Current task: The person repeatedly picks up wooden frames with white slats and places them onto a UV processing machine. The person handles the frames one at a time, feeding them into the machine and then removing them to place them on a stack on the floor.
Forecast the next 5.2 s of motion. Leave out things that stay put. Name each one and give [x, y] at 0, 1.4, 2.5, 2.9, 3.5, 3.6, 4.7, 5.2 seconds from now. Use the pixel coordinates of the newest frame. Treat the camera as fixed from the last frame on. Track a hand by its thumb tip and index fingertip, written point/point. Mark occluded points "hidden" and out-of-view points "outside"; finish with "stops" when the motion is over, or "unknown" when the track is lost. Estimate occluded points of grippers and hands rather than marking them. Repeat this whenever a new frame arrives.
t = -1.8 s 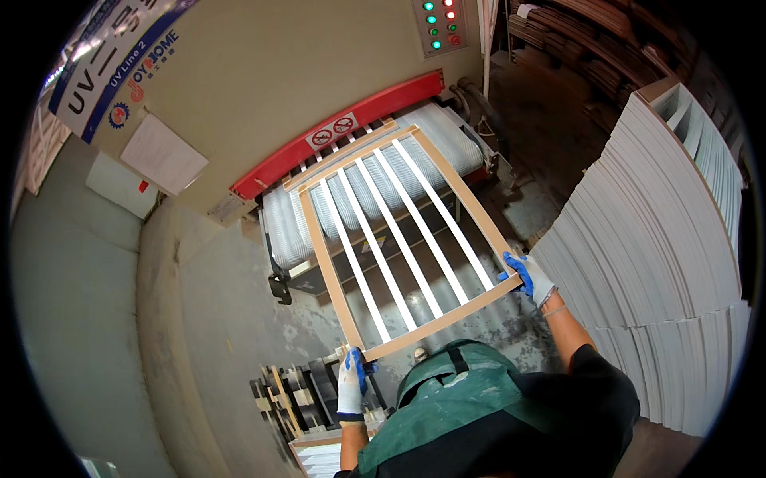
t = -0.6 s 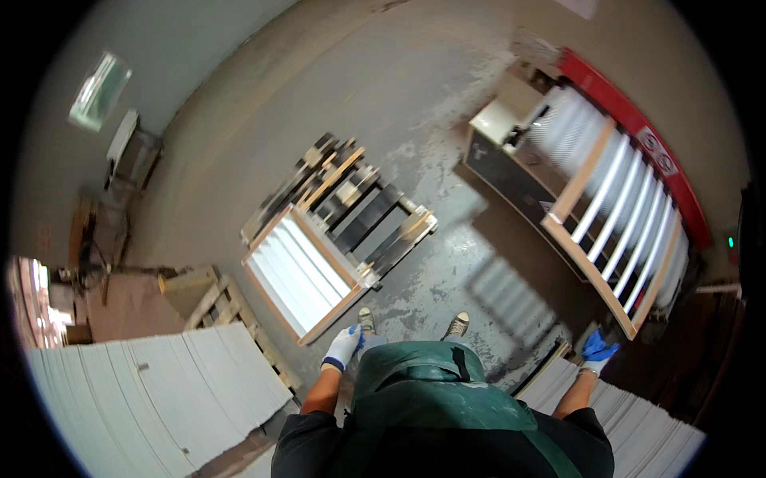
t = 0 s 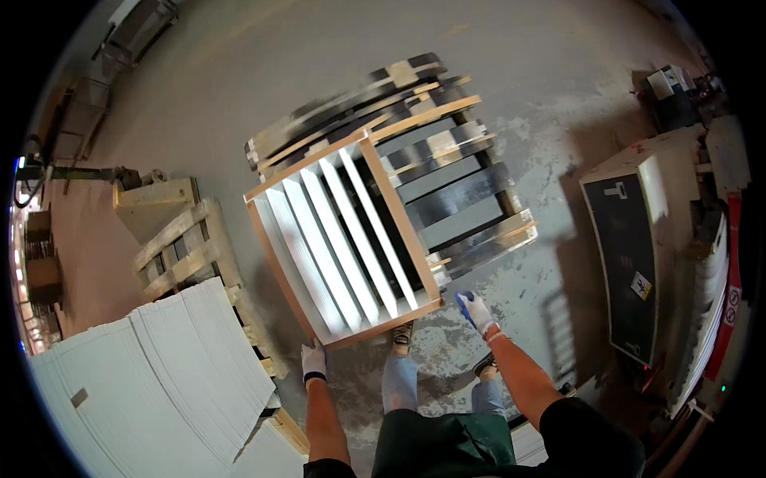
wooden frame with white slats: [341, 239] [623, 290] [684, 353] [694, 348] [692, 347] [692, 351] [677, 377] [673, 379]
left hand: [319, 339]/[309, 342] [467, 385]/[456, 359] [666, 341]/[645, 335] [679, 337]/[655, 343] [677, 331]/[665, 326] [677, 338]/[660, 340] [654, 396]/[641, 389] [645, 392]/[635, 385]
right hand: [458, 294]/[458, 296] [633, 430]/[633, 423] [645, 436]/[640, 435] [648, 428]/[647, 422] [652, 424]/[651, 418] [649, 429]/[647, 423] [619, 458]/[617, 450] [615, 461]/[612, 453]

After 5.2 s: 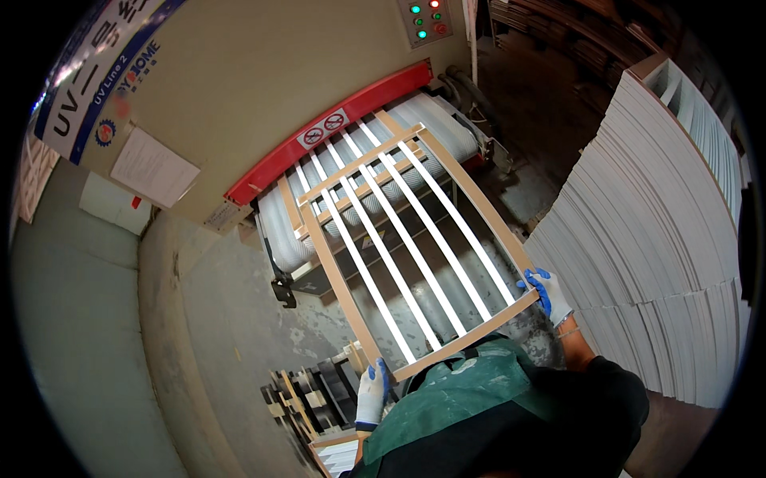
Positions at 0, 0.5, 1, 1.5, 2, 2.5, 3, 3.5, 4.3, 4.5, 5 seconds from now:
wooden frame with white slats: [407, 247] [405, 247] [403, 243] [394, 225] [381, 207] [354, 196] stops
wooden frame with white slats: hidden hidden hidden hidden hidden hidden hidden hidden [312, 474] [298, 437] [382, 288]
wooden frame with white slats: [340, 460] [340, 460] [340, 460] [340, 460] [340, 460] [340, 460] [340, 460] outside outside [286, 450] [378, 291]
left hand: [380, 366]/[381, 369] [382, 370]/[381, 368] [379, 365]/[376, 357] [361, 338]/[371, 345] [376, 373]/[382, 371] [414, 442]/[408, 437] [440, 475]/[438, 476] [425, 475]/[432, 473] outside outside/[374, 470] [352, 381]/[348, 379]
right hand: [530, 274]/[524, 272] [529, 275]/[524, 275] [523, 268]/[519, 271] [507, 241]/[504, 243] [492, 215]/[486, 214] [505, 205]/[490, 214] [399, 401]/[406, 400] [394, 419]/[397, 408] [373, 425]/[379, 417] [410, 385]/[412, 377] [502, 286]/[499, 284]

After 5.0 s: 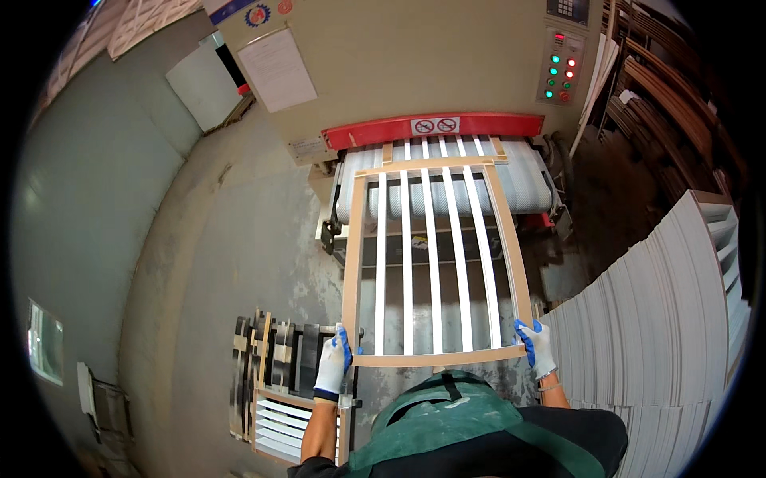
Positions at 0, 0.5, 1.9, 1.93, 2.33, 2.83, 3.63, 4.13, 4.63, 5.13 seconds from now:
wooden frame with white slats: [434, 261] [447, 229] [441, 178] [441, 178] [441, 178] [441, 178] [441, 178] [441, 178] [441, 178] hidden
wooden frame with white slats: [434, 258] [447, 225] [444, 215] [444, 217] [459, 237] [462, 250] [459, 253] [456, 249] [459, 232] [454, 217]
left hand: [346, 340]/[342, 338] [365, 312]/[359, 306] [370, 320]/[372, 305] [370, 324]/[372, 308] [371, 342]/[371, 331] [373, 348]/[372, 346] [374, 343]/[374, 351] [374, 350]/[373, 340] [374, 312]/[378, 323] [370, 327]/[381, 334]
right hand: [517, 325]/[515, 323] [529, 285]/[527, 297] [535, 282]/[531, 285] [536, 285]/[532, 288] [542, 308]/[538, 314] [542, 321]/[540, 327] [541, 321]/[539, 329] [542, 313]/[534, 319] [544, 285]/[534, 292] [535, 259]/[526, 267]

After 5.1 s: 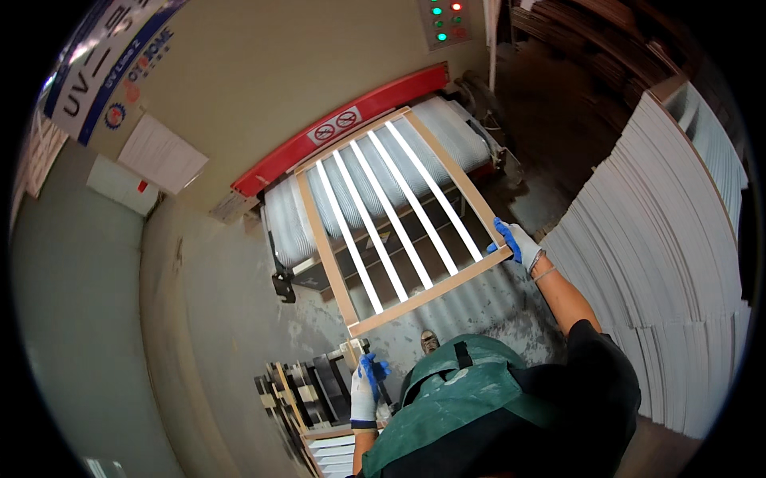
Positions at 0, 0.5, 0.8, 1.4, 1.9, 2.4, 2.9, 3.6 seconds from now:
wooden frame with white slats: [391, 216] [381, 208] [361, 188] stops
pair of wooden frames with white slats: [334, 455] [334, 455] [334, 455] [334, 455] [321, 474] outside [239, 469] [367, 273]
left hand: [362, 357]/[377, 356] [389, 412]/[382, 402] [396, 455]/[409, 452] [408, 474]/[415, 475] [411, 476]/[418, 473] outside [365, 476]/[371, 467] [353, 347]/[344, 344]
right hand: [497, 218]/[491, 227] [496, 191]/[489, 192] [501, 217]/[486, 228] [386, 409]/[391, 403] [383, 415]/[386, 407] [356, 427]/[364, 420] [392, 389]/[395, 379] [501, 259]/[511, 273]

